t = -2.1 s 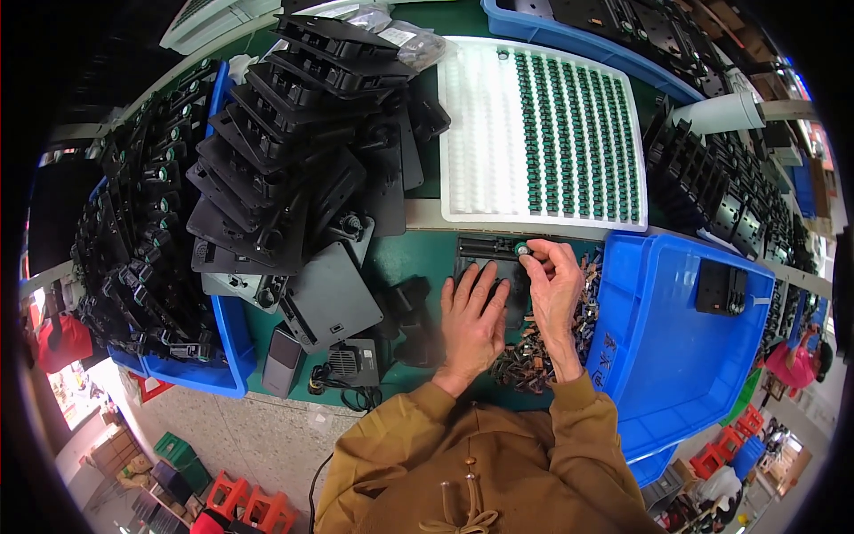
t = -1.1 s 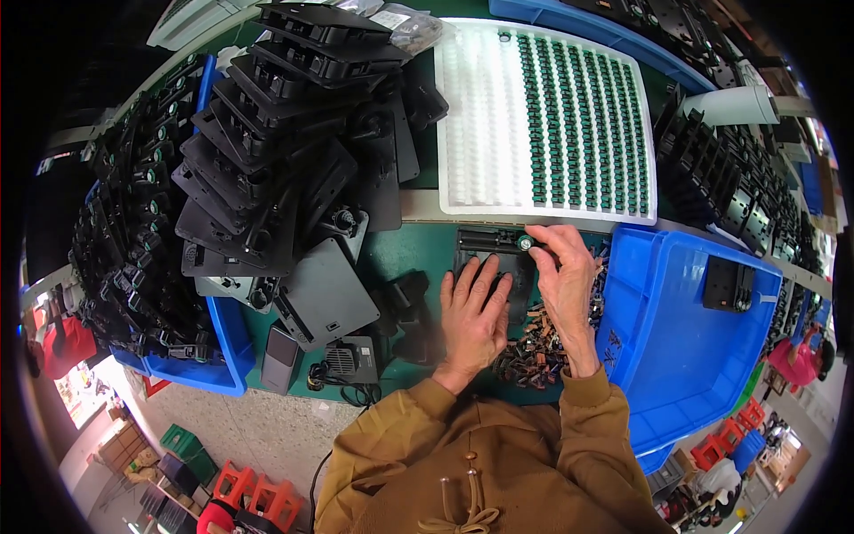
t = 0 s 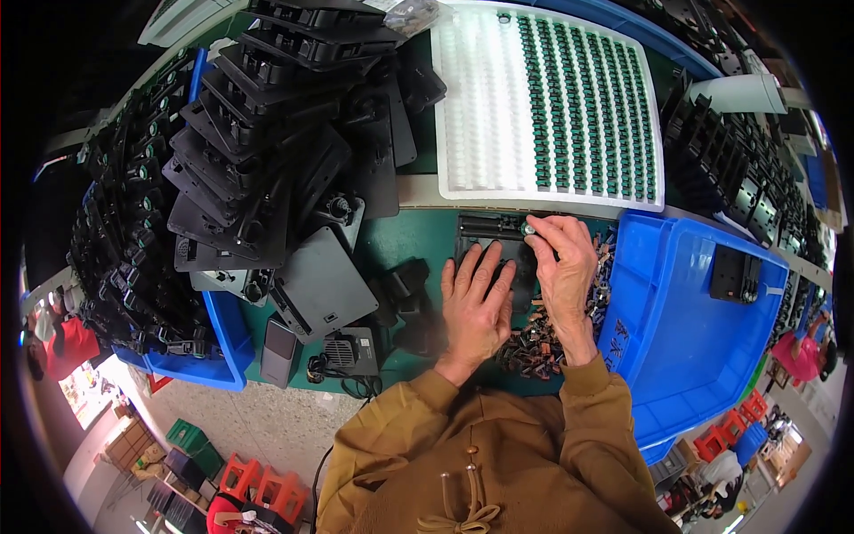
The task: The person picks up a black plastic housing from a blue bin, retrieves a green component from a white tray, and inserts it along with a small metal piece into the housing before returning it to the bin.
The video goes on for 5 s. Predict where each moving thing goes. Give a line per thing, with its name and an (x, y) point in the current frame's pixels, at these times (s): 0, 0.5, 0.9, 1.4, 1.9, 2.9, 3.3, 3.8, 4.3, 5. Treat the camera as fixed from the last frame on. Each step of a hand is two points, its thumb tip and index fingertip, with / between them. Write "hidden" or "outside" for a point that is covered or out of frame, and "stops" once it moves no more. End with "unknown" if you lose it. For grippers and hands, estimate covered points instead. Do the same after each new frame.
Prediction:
small copper-colored metal piece: hidden hidden hidden (555, 265) (544, 273) (527, 269) stops
right hand: (534, 240)/(532, 219) (565, 261)/(565, 237) (565, 276)/(563, 258) (556, 271)/(558, 262) (551, 272)/(542, 254) (530, 277)/(532, 262) stops

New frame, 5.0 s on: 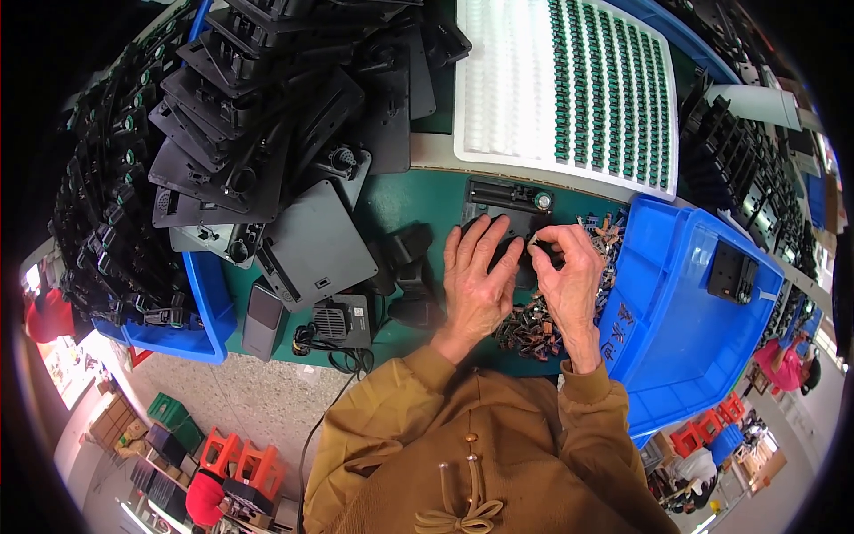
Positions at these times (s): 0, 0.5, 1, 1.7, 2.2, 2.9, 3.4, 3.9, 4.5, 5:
black plastic housing: (504, 230) (504, 230) (504, 230) (504, 230) (506, 236) (611, 289) (702, 314) (703, 269) (702, 258) (702, 260)
round green component: (543, 200) (543, 200) (543, 200) (543, 200) (549, 211) (674, 297) (725, 343) (720, 299) (721, 286) (720, 289)
small copper-colored metal piece: (532, 242) (538, 242) (535, 243) (535, 243) (535, 249) (628, 318) (698, 340) (700, 291) (699, 280) (699, 281)
left hand: (507, 271)/(520, 243) (507, 270)/(518, 237) (507, 269)/(517, 238) (504, 271)/(510, 242) (508, 277)/(503, 244) (494, 300)/(444, 225) (495, 290)/(453, 220) (494, 286)/(454, 222) (494, 284)/(458, 224) (497, 282)/(464, 225)
right hand: (537, 249)/(544, 237) (542, 250)/(545, 238) (546, 256)/(552, 240) (544, 219)/(549, 188) (546, 229)/(554, 199) (644, 301)/(671, 280) (713, 342)/(721, 335) (712, 298)/(717, 300) (714, 287)/(720, 290) (711, 287)/(723, 302)

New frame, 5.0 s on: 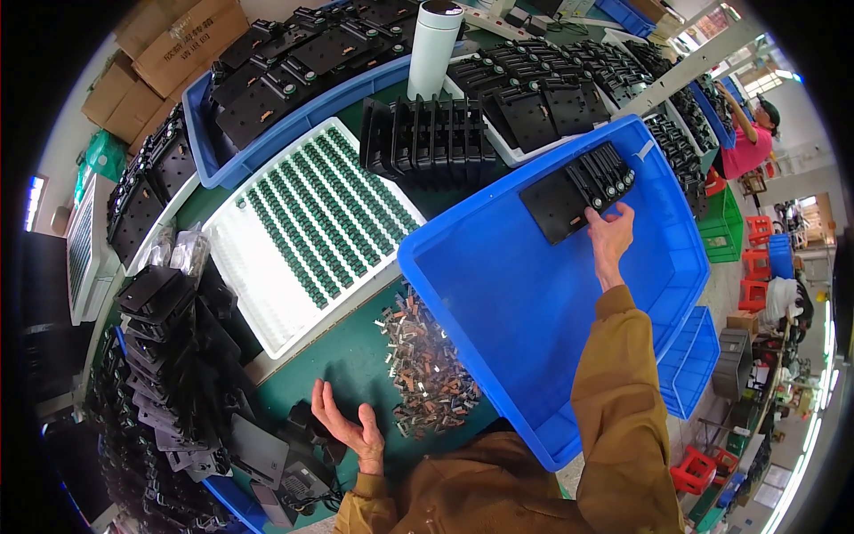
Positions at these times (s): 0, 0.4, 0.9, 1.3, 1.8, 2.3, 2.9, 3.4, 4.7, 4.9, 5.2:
right hand: (586, 212)/(612, 206) (563, 231)/(577, 233) (567, 227)/(575, 229) (561, 230)/(571, 236) (561, 234)/(558, 238) (560, 236)/(559, 238) (556, 236)/(555, 238) (559, 236)/(559, 238) (492, 123)/(501, 123) (486, 131)/(496, 132) (497, 125)/(507, 125)

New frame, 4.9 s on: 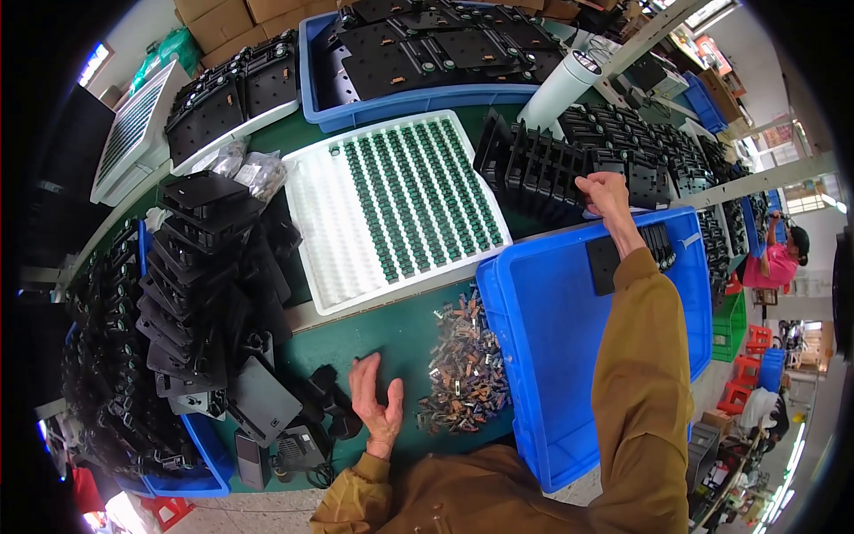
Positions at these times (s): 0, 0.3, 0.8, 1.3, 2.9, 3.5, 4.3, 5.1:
black plastic housing: (583, 183) (589, 182) (632, 170) (504, 245) (383, 359) stops
round green component: (334, 150) (334, 150) (334, 150) (334, 150) (334, 150) (334, 150) (352, 142) (354, 144)
left hand: (399, 379)/(378, 357) (399, 378)/(378, 357) (399, 379)/(378, 359) (412, 373)/(388, 348) (382, 354)/(345, 320) (401, 367)/(376, 337) (410, 369)/(381, 339) (409, 371)/(381, 341)
right hand: (578, 178)/(583, 182) (589, 177)/(595, 180) (637, 166)/(640, 167) (608, 234)/(591, 208) (408, 314)/(414, 311) (413, 323)/(421, 308) (359, 149)/(356, 139) (355, 143)/(358, 139)

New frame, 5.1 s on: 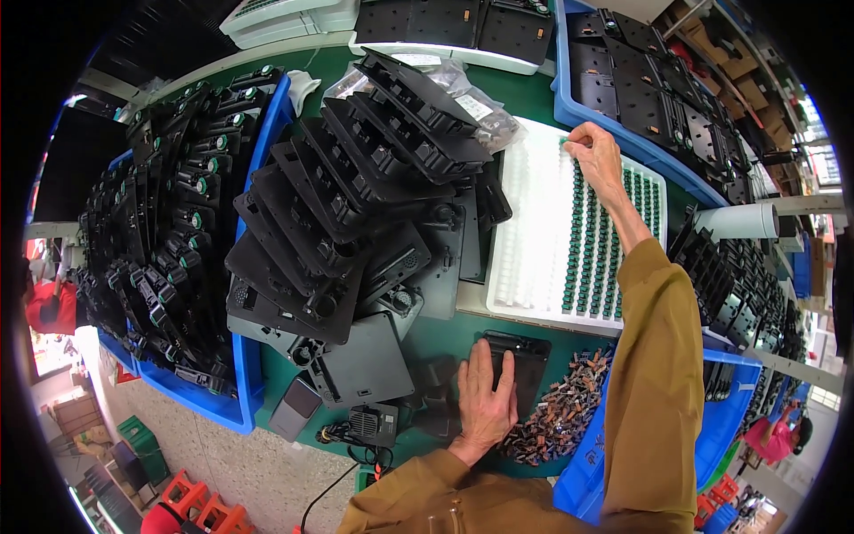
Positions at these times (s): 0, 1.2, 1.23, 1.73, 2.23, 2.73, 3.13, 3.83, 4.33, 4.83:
round green component: (566, 146) (542, 346) stops
right hand: (566, 145)/(570, 143) (541, 349)/(546, 337) (541, 349)/(546, 337) (543, 354)/(546, 338) (536, 358)/(545, 340) (540, 357)/(545, 344) (542, 356)/(544, 343) (556, 382)/(564, 367) (547, 395)/(543, 383) (555, 389)/(558, 386)

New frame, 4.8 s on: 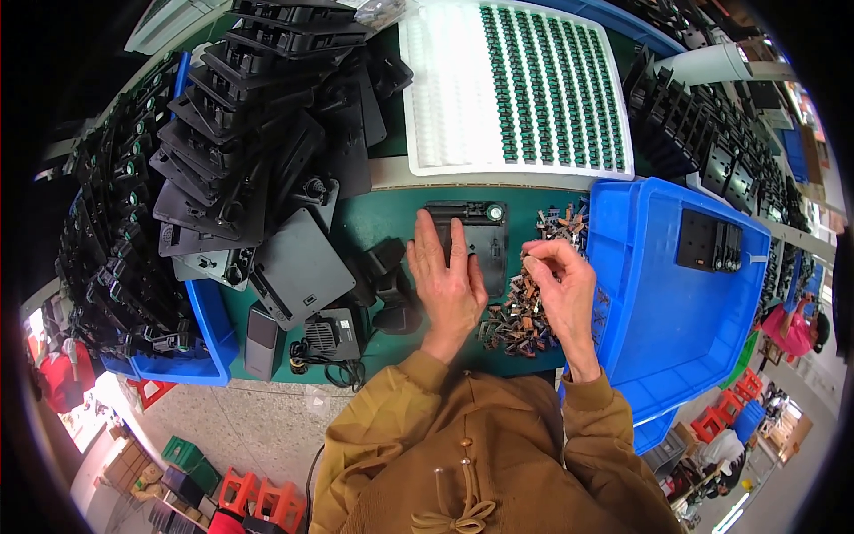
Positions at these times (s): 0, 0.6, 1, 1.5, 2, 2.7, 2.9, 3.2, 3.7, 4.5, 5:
black plastic housing: (466, 246) (466, 246) (466, 246) (466, 246) (466, 246) (466, 246) (466, 246) (466, 246) (466, 246) (498, 246) (612, 274)
round green component: (495, 212) (495, 212) (495, 212) (495, 212) (495, 212) (495, 212) (495, 212) (495, 212) (495, 212) (600, 243) (683, 276)
small copper-colored metal piece: (526, 255) (510, 261) (506, 257) (501, 255) (494, 261) (493, 257) (493, 258) (497, 256) (496, 255) (530, 259) (633, 318)
right hand: (527, 261)/(530, 258) (501, 273)/(507, 252) (501, 264)/(507, 248) (502, 266)/(504, 248) (506, 268)/(499, 258) (503, 264)/(497, 254) (503, 265)/(497, 253) (510, 265)/(506, 251) (511, 241)/(507, 210) (546, 237)/(536, 202) (660, 291)/(684, 251)

